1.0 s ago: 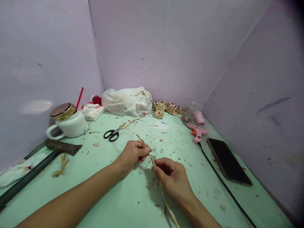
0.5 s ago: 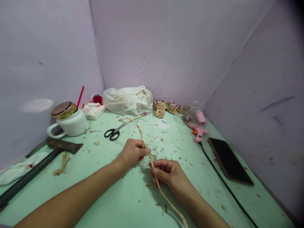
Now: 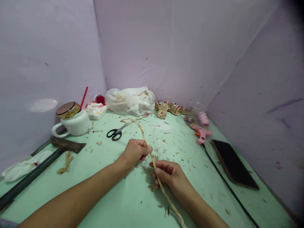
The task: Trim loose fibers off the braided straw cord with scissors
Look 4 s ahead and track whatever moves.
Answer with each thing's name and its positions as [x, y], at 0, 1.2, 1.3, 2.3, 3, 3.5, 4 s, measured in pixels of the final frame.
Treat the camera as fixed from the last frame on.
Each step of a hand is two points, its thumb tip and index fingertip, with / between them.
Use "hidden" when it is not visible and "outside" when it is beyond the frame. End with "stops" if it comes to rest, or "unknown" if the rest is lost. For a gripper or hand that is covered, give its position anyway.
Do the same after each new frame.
braided straw cord: [152, 157] [153, 154] [153, 157] [152, 149] [147, 146] [148, 143] [149, 140]
left hand: [153, 148]/[147, 153] [162, 157]/[154, 163] [157, 151]/[151, 156] [160, 156]/[154, 161] [148, 138]/[141, 147] [155, 145]/[152, 150] [155, 146]/[152, 157]
right hand: [152, 168]/[149, 167] [154, 170]/[153, 182] [153, 166]/[149, 172] [154, 165]/[152, 170] [155, 171]/[147, 170] [158, 161]/[149, 167] unknown

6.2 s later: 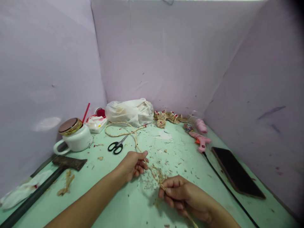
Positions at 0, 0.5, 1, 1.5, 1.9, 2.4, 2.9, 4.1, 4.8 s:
braided straw cord: [149, 168] [151, 167] [156, 160] [162, 157] [167, 158] [161, 159] [161, 160] [160, 162] [162, 157]
black-handled scissors: [119, 144] [119, 144] [120, 144] [116, 139] [148, 157] [155, 166] [156, 168] [116, 144] [114, 140]
left hand: [149, 152]/[147, 161] [155, 157]/[149, 166] [114, 152]/[118, 148] [114, 142]/[115, 137] [142, 164]/[148, 153] [145, 173]/[157, 159] [144, 176]/[159, 168] [158, 159]/[158, 166] [115, 145]/[113, 146]
right hand: [164, 190]/[160, 198] [153, 176]/[155, 176] [161, 169]/[162, 173] [167, 166]/[168, 168] [172, 165]/[172, 166] [171, 170]/[169, 169] [170, 171]/[168, 170] [166, 170]/[164, 172] [166, 166]/[166, 168]

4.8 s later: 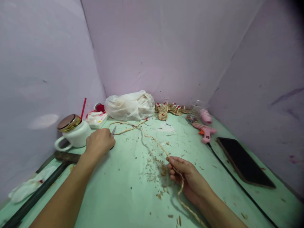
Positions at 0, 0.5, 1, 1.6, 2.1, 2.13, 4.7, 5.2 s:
braided straw cord: [163, 149] [165, 150] [167, 152] [162, 154] [162, 155] [162, 155] [167, 152] [162, 157]
black-handled scissors: [112, 134] [109, 134] [151, 149] [160, 161] [159, 162] [158, 162] [104, 156] [101, 151]
left hand: [114, 139]/[112, 141] [108, 139]/[107, 135] [146, 156]/[150, 141] [146, 167]/[158, 154] [145, 168]/[160, 160] [145, 168]/[159, 160] [104, 146]/[103, 147] [164, 150]/[161, 156]
right hand: [167, 159]/[168, 160] [171, 158]/[169, 159] [174, 159]/[175, 160] [175, 165]/[176, 166] [176, 169]/[174, 167] [176, 169]/[174, 167] [175, 158]/[175, 159] [166, 161]/[161, 168]

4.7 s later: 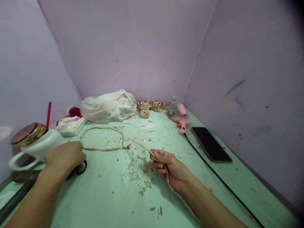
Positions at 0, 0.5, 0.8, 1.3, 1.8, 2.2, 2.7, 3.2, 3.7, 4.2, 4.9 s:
braided straw cord: [146, 149] [141, 155] [140, 154] [136, 151] [136, 151] [142, 149] [142, 148] [144, 147] [141, 147] [136, 150] [137, 151]
black-handled scissors: [80, 166] [76, 161] [76, 161] [76, 161] [76, 161] [76, 161] [78, 159] [106, 159] [136, 159] [135, 162] [134, 164]
left hand: [80, 154]/[78, 156] [144, 147]/[141, 155] [143, 145]/[139, 153] [136, 138]/[132, 146] [133, 137]/[131, 143] [135, 138]/[133, 151] [72, 171]/[76, 167] unknown
right hand: [153, 154]/[154, 155] [145, 158]/[141, 166] [141, 165]/[140, 175] [142, 166]/[139, 169] [141, 165]/[140, 167] [144, 160]/[143, 162] [144, 160]/[144, 161] [147, 158]/[148, 157] [151, 156]/[147, 155] [146, 162]/[142, 160] [146, 161]/[144, 164]

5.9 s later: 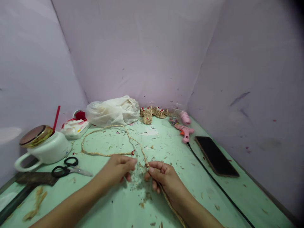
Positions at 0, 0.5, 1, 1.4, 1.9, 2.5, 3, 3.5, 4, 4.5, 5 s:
braided straw cord: [144, 157] [145, 161] [141, 160] [148, 159] [146, 160] [147, 157] [150, 158] [149, 155] [152, 156] [149, 154] [144, 154]
black-handled scissors: [70, 169] [70, 169] [70, 169] [70, 169] [70, 169] [75, 172] [82, 166] [96, 169] [113, 174] [119, 160] [140, 167]
right hand: [147, 167]/[147, 166] [145, 170]/[143, 174] [144, 174]/[144, 177] [146, 171]/[148, 169] [147, 172]/[145, 172] [147, 170]/[147, 169] [148, 168]/[148, 168] [150, 168]/[149, 167] [151, 166]/[149, 164] [151, 163]/[148, 160] [152, 167]/[148, 164]

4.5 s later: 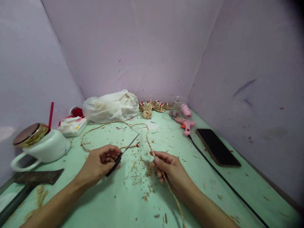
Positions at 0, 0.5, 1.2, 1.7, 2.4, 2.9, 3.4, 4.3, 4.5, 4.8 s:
braided straw cord: [151, 148] [145, 149] [144, 152] [151, 149] [148, 150] [147, 154] [145, 156] [151, 149] stops
black-handled scissors: [120, 156] [141, 162] [140, 163] [122, 169] [96, 179] [96, 179] [96, 179] [98, 190] [101, 180] [106, 166]
left hand: [121, 162]/[122, 153] [135, 174]/[142, 155] [129, 175]/[143, 158] unknown
right hand: [152, 158]/[149, 154] [154, 162]/[150, 158] [153, 166]/[148, 164] [155, 157]/[153, 155] [154, 160]/[152, 159] [153, 158]/[146, 165] [147, 173]/[145, 170] [151, 162]/[149, 162] [151, 163]/[148, 162] [151, 162]/[151, 161]

